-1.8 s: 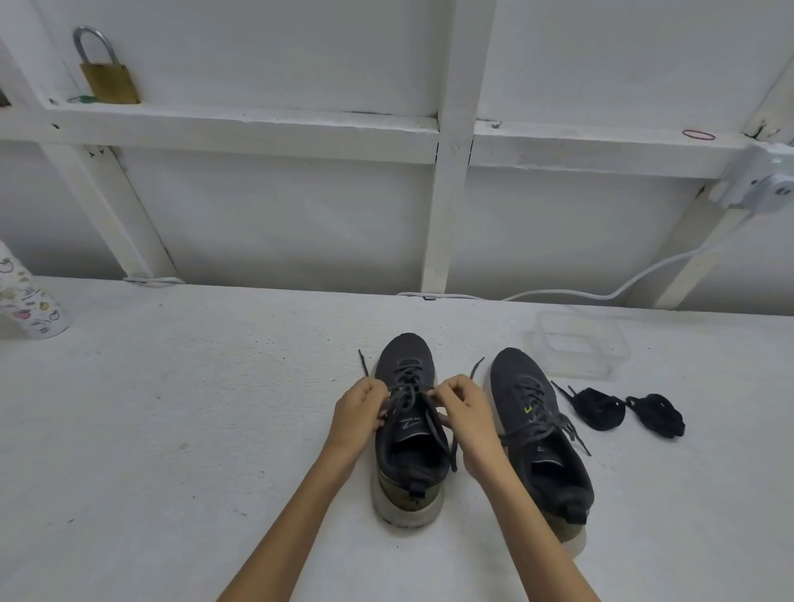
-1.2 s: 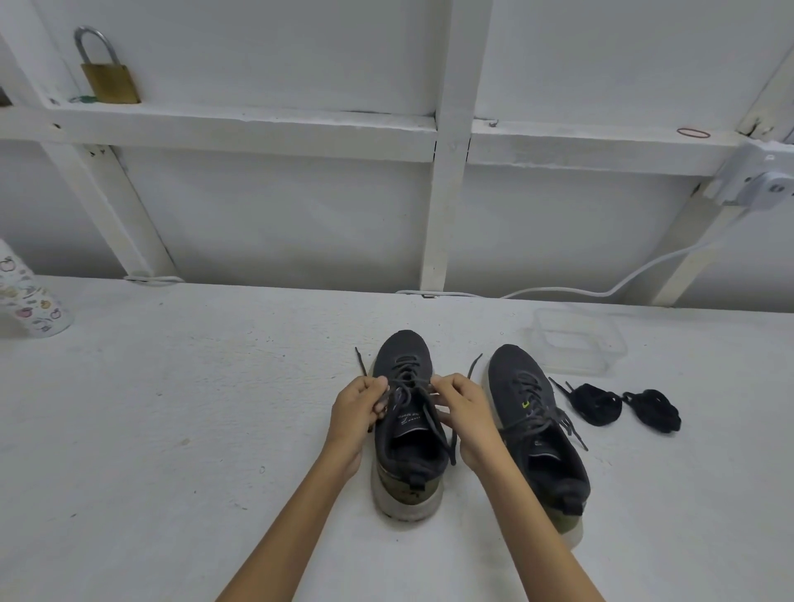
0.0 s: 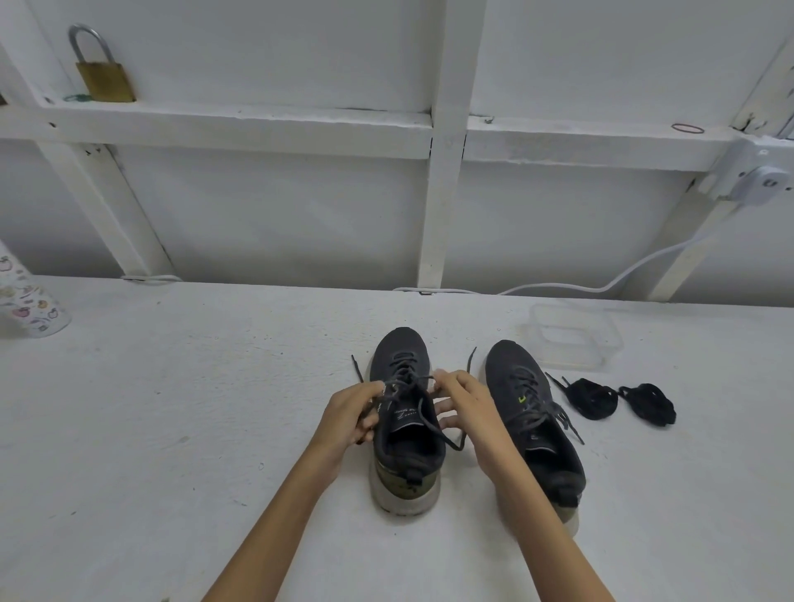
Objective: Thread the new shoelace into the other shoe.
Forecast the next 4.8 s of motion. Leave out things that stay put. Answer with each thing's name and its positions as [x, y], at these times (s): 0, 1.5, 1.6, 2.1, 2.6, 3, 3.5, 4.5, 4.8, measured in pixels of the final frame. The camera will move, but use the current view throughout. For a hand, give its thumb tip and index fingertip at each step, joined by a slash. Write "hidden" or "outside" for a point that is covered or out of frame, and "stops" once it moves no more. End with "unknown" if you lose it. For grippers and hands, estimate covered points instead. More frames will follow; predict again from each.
gray shoelace: [403, 386] [409, 366] [409, 356] [423, 316] [413, 290] [421, 286] [426, 286] [414, 292] [409, 299]
left hand: [384, 384]/[383, 404] [373, 338]/[376, 326] [386, 373]/[384, 363] [443, 397]/[430, 390] [442, 399]/[429, 384] [416, 341]/[424, 345] [437, 220]/[442, 249] [396, 250]/[406, 258] [388, 253]/[402, 257]
right hand: [431, 374]/[429, 390] [404, 351]/[414, 355] [406, 343]/[419, 348] [422, 275]/[428, 281] [407, 233]/[416, 238] [420, 230]/[426, 234] [430, 195]/[438, 194] [414, 245]/[416, 245] [413, 253]/[411, 266]

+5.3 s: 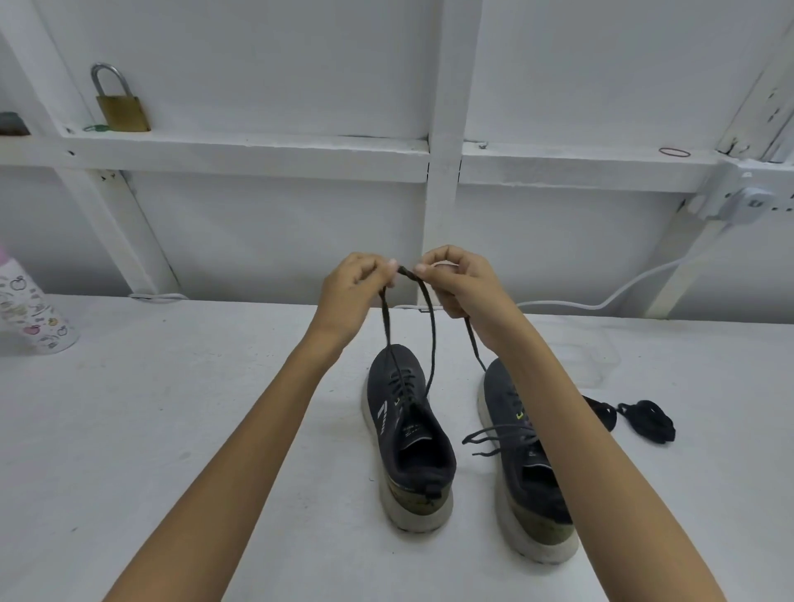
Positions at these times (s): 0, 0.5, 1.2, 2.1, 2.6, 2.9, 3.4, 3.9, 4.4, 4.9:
gray shoelace: [412, 313] [402, 391] [404, 398] [394, 394] [391, 351] [391, 343] [399, 346] [399, 355] [404, 372] [401, 386]
left hand: [393, 261]/[397, 282] [258, 337]/[253, 363] [398, 407]/[404, 406] [369, 398]/[370, 421] [383, 340]/[402, 346] [393, 335]/[405, 335] [404, 357]/[412, 327] [404, 368]/[395, 356] [407, 382]/[414, 367] [408, 384]/[420, 376]
right hand: [417, 270]/[424, 270] [542, 366]/[523, 356] [420, 413]/[422, 409] [455, 400]/[467, 414] [431, 338]/[420, 344] [416, 327]/[406, 340] [413, 365]/[404, 349] [412, 373]/[408, 357] [418, 366]/[420, 360] [421, 402]/[420, 402]

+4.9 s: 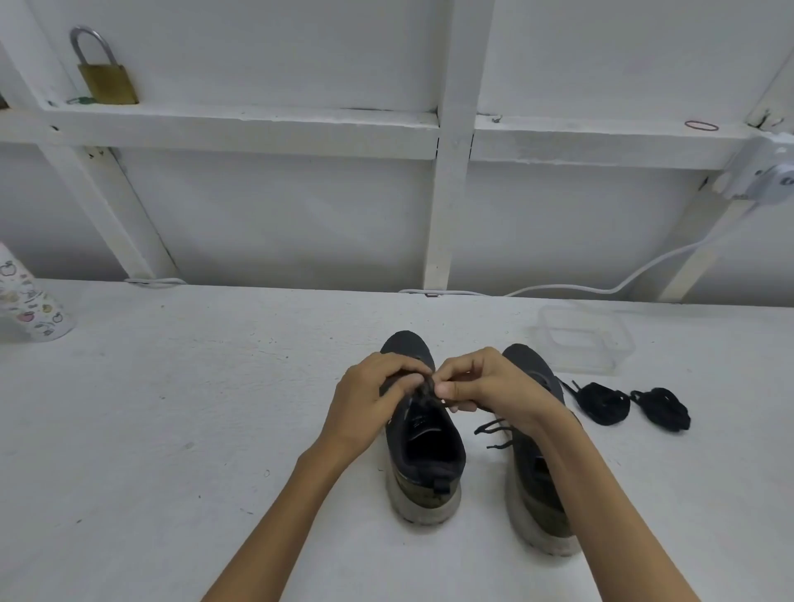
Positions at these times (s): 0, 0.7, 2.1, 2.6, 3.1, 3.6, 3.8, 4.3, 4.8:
dark gray sneaker: [421, 427] [421, 427] [416, 431] [412, 422] [413, 418] [396, 396] [389, 368] [388, 329] [386, 333]
dark gray sneaker: [532, 453] [532, 453] [532, 453] [491, 438] [493, 436] [472, 400] [457, 370] [446, 333] [445, 337]
gray shoelace: [426, 390] [416, 391] [387, 315] stops
left hand: [419, 375]/[431, 366] [352, 378]/[356, 372] [392, 394]/[406, 394] [395, 381]/[393, 373] [457, 501]/[390, 413] [427, 455]/[374, 391] [421, 427]/[370, 363] [415, 377]/[376, 324] [412, 382]/[375, 330]
right hand: [432, 394]/[431, 394] [468, 386]/[469, 384] [597, 404]/[569, 402] [495, 403]/[488, 380] [454, 522]/[494, 409] [439, 454]/[475, 385] [430, 427]/[462, 358] [422, 385]/[451, 323] [424, 384]/[453, 324]

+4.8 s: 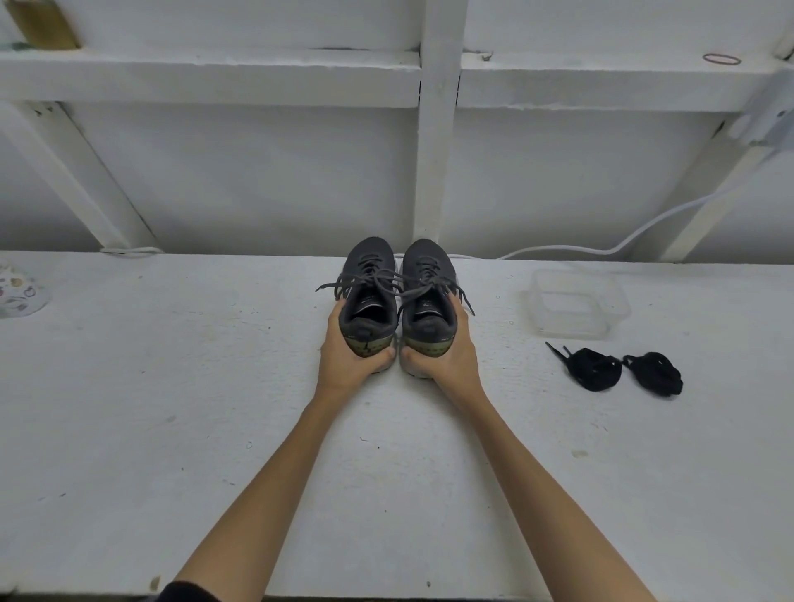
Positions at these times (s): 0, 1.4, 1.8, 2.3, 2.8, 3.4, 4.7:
clear plastic container: [577, 303] [577, 303] [583, 303] [521, 277] [507, 268] [515, 267] [515, 267]
coiled black shoelace: [593, 369] [593, 369] [593, 369] [593, 369] [593, 369] [593, 369] [491, 326]
coiled black shoelace: [655, 374] [655, 374] [655, 374] [655, 374] [655, 374] [655, 374] [545, 330]
left hand: [396, 351]/[358, 299] [380, 371]/[345, 331] [381, 370]/[343, 330] [379, 371]/[341, 336] [379, 372]/[342, 338] [567, 368]/[576, 337] [500, 335]/[491, 307]
right hand: [407, 353]/[437, 291] [487, 337]/[533, 286] [585, 324]/[622, 287] [533, 296]/[557, 265] [523, 286]/[541, 255] [623, 343]/[626, 324] [532, 332]/[529, 324]

